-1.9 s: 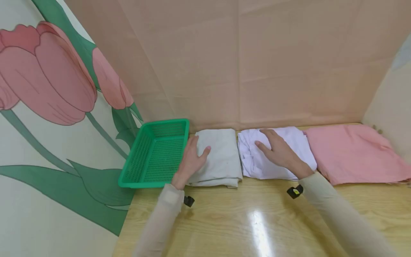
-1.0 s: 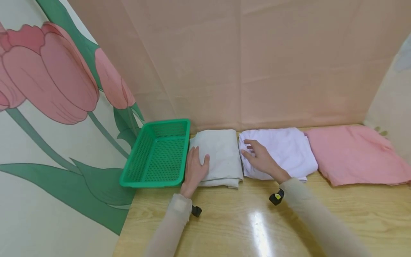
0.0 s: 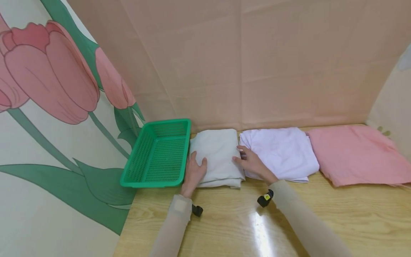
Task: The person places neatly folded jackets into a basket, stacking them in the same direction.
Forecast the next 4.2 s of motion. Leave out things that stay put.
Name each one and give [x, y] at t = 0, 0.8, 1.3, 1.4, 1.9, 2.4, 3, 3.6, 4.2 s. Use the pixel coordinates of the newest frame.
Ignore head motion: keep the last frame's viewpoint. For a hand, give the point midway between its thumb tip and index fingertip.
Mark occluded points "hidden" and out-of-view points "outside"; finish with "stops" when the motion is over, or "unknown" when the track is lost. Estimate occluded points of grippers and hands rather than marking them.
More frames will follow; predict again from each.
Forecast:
folded light gray jacket: [217, 157] [217, 157] [217, 157] [217, 157] [218, 157] [218, 158] [219, 158] [220, 156] [220, 148]
left hand: [208, 155] [208, 156] [209, 156] [209, 156] [211, 156] [211, 156] [214, 158] [216, 153] [214, 144]
right hand: [242, 152] [240, 150] [240, 150] [240, 150] [241, 150] [242, 151] [243, 151] [244, 148] [245, 140]

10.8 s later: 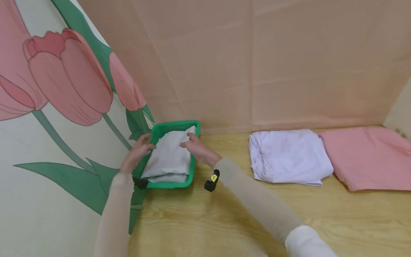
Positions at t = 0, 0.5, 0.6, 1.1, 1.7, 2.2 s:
left hand: [161, 140] [169, 139] [171, 138] [181, 137] [197, 138] [212, 139]
right hand: [191, 139] [196, 139] [198, 139] [212, 137] [236, 136] [256, 136]

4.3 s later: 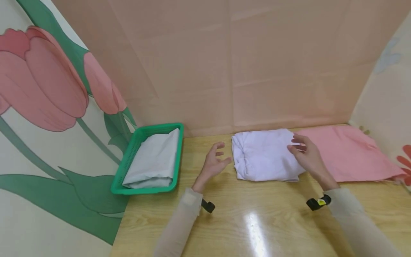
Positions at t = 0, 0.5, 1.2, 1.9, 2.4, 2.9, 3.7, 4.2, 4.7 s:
folded lavender jacket: [266, 155] [266, 155] [267, 155] [266, 159] [265, 159] [264, 159] [258, 156] [250, 151] [241, 150]
left hand: [236, 150] [242, 153] [250, 157] [253, 156] [256, 158] [254, 157] [246, 153] [236, 148] [225, 147]
right hand: [299, 140] [306, 145] [303, 150] [296, 151] [296, 150] [294, 152] [289, 149] [282, 144] [273, 143]

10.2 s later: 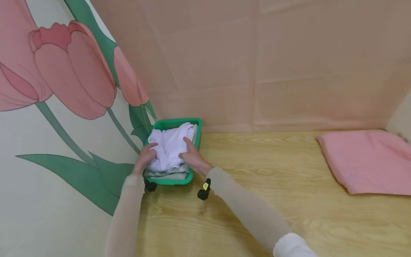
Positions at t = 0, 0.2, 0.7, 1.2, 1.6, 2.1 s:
left hand: [162, 149] [163, 149] [160, 146] [161, 140] [171, 135] [186, 132]
right hand: [189, 146] [189, 147] [189, 147] [199, 143] [209, 140] [229, 139]

